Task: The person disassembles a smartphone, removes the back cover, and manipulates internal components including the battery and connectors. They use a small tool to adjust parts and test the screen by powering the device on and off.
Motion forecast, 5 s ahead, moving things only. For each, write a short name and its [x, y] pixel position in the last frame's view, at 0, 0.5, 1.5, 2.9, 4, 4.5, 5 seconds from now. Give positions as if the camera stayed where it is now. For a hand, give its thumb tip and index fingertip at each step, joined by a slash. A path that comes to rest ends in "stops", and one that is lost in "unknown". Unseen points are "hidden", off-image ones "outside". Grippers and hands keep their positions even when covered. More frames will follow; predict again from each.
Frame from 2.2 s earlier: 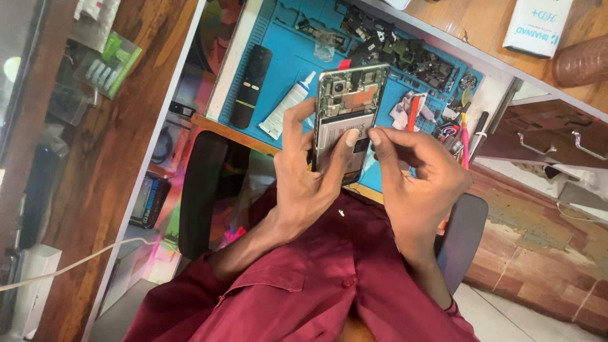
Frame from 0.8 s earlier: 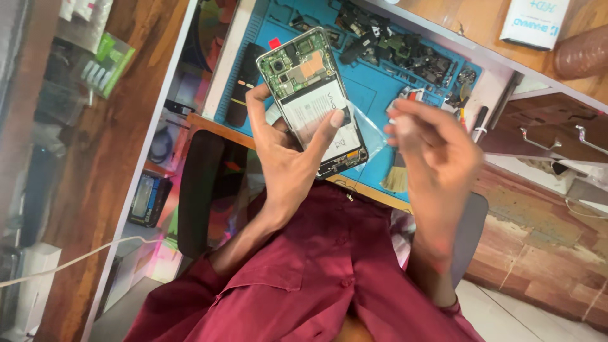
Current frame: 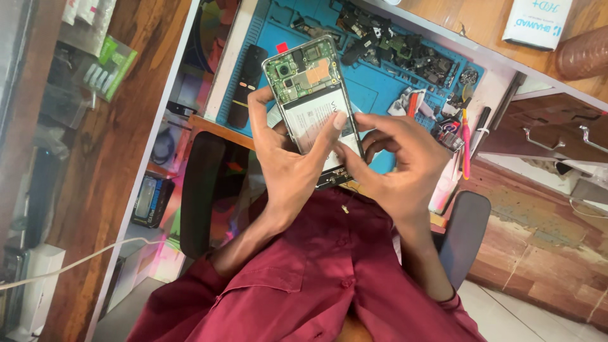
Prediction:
smartphone with open back: [315, 112] [319, 117] [328, 160] [344, 146] [367, 161] [369, 165] [383, 138]
left hand: [339, 118]/[289, 90] [314, 115]/[286, 82] [308, 152]/[324, 149] [369, 144]/[359, 133] [378, 135]/[382, 123] [380, 136]/[385, 129] [406, 112]/[406, 106]
right hand: [343, 148]/[362, 116] [363, 147]/[358, 142] [372, 160]/[367, 153] [381, 172]/[385, 166] [396, 181]/[400, 179] [396, 186]/[402, 184] [401, 186]/[403, 165]

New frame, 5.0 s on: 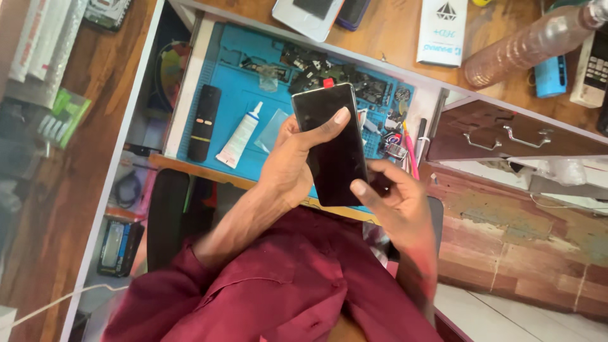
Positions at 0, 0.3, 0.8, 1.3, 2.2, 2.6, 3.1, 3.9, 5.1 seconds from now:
smartphone with open back: [331, 144] [336, 147] [336, 150] [330, 151] [305, 151] [307, 149] [310, 133] [296, 149] [313, 157]
left hand: [341, 118]/[343, 113] [346, 115]/[346, 115] [300, 106]/[340, 105] [300, 119]/[324, 109] [287, 127]/[302, 128] [284, 129]/[302, 126] [321, 166]/[277, 101] [302, 176]/[295, 113] [309, 202]/[319, 135]
right hand: [356, 186]/[356, 167] [350, 188]/[354, 169] [348, 188]/[349, 168] [342, 193]/[344, 171] [319, 186]/[321, 168] [321, 179]/[321, 159] [318, 170]/[328, 143] [327, 155]/[337, 140] [326, 150]/[349, 114]

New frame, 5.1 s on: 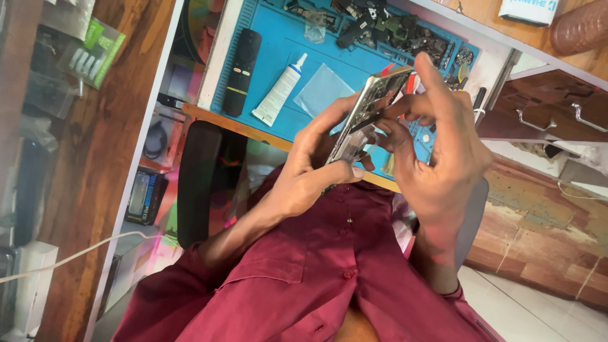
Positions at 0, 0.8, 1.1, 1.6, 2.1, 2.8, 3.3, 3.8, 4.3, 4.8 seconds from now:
smartphone with open back: [366, 123] [367, 123] [368, 124] [364, 131] [371, 133] [366, 140] [366, 138] [363, 139] [364, 143] [359, 146]
left hand: [354, 174]/[374, 98] [357, 170]/[369, 94] [353, 174]/[371, 99] [360, 179]/[375, 104] [362, 180]/[382, 125] [354, 182]/[364, 110] [357, 179]/[369, 106] [357, 178]/[364, 102] [358, 177]/[370, 99] [354, 183]/[363, 90]
right hand: [382, 117]/[427, 74] [364, 119]/[422, 76] [372, 119]/[435, 73] [394, 119]/[452, 55] [385, 125]/[404, 71] [370, 132]/[395, 75] [375, 129]/[396, 73] [366, 127]/[391, 80] [367, 124]/[389, 77] [394, 129]/[393, 63]

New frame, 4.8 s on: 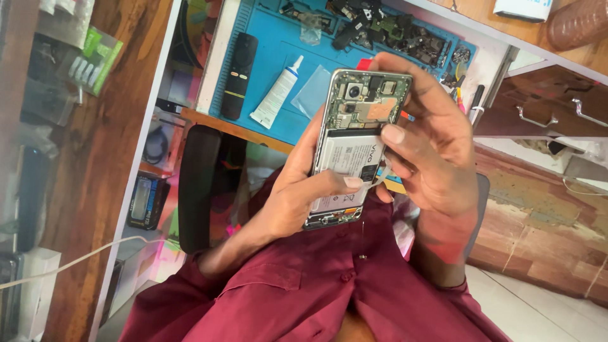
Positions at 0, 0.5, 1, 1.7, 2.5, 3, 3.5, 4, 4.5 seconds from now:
smartphone with open back: [354, 147] [362, 145] [361, 148] [352, 127] [348, 120] stops
left hand: [349, 185]/[357, 91] [355, 184]/[359, 95] [353, 181]/[361, 93] [346, 171]/[347, 90] [363, 182]/[345, 63] [363, 178]/[350, 66] [364, 181]/[353, 67] [363, 181]/[354, 72] [362, 182]/[354, 73]
right hand: [389, 130]/[387, 63] [391, 129]/[392, 79] [401, 126]/[394, 59] [365, 128]/[422, 61] [369, 161]/[366, 114] [364, 163]/[366, 117] [366, 164]/[369, 126] stops

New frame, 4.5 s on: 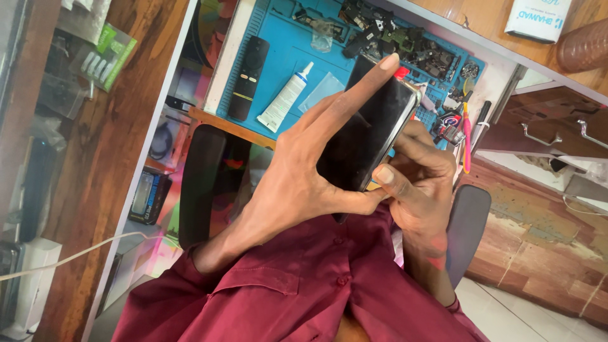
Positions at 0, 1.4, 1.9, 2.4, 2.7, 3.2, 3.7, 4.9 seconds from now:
smartphone with open back: [368, 130] [365, 128] [342, 119] [347, 117] [345, 114] [317, 102] [309, 105] [321, 118]
brush with red handle: hidden hidden [420, 136] [420, 136] [420, 136] [420, 136] [389, 133] [375, 135]
clear plastic bag: [323, 93] [323, 93] [323, 93] [323, 93] [323, 93] [323, 93] [323, 93] [351, 135]
left hand: [375, 190]/[375, 84] [346, 114]/[342, 50] [323, 99]/[319, 64] [338, 105]/[325, 66] [359, 128]/[330, 77] [326, 97]/[334, 74] [316, 101]/[325, 75] [324, 109]/[338, 95]
right hand: [378, 173]/[381, 133] [405, 132]/[390, 102] [384, 137]/[361, 134] [352, 145]/[352, 129] [343, 152]/[355, 135] [396, 150]/[422, 131] [380, 150]/[391, 132] [376, 144]/[386, 127]

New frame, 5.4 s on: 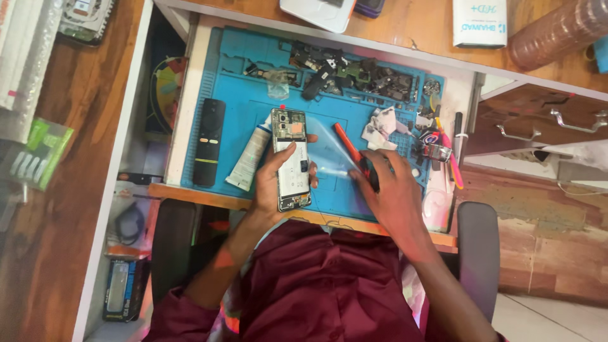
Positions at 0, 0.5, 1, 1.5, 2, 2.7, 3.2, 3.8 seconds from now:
smartphone with open back: [292, 159] [289, 157] [292, 159] [292, 160] [273, 150] [283, 155] [284, 156] [296, 166]
brush with red handle: [361, 161] [376, 161] [376, 161] [376, 161] [376, 161] [363, 147] stops
clear plastic bag: [328, 152] [329, 133] stops
small black glue bottle: [434, 145] [434, 145] [478, 124] [445, 129] stops
left hand: [288, 146]/[302, 129] [287, 149]/[297, 122] [290, 146]/[303, 126] [290, 145]/[302, 126] [270, 139]/[281, 118] [279, 140]/[295, 121] [280, 141]/[293, 121] [296, 150]/[309, 136]
right hand: [354, 174]/[365, 152] [365, 169]/[370, 154] [469, 132]/[483, 117] [390, 158]/[386, 144] [372, 200]/[387, 169] [374, 176]/[382, 160] [381, 135]/[376, 122] [353, 159]/[362, 132]

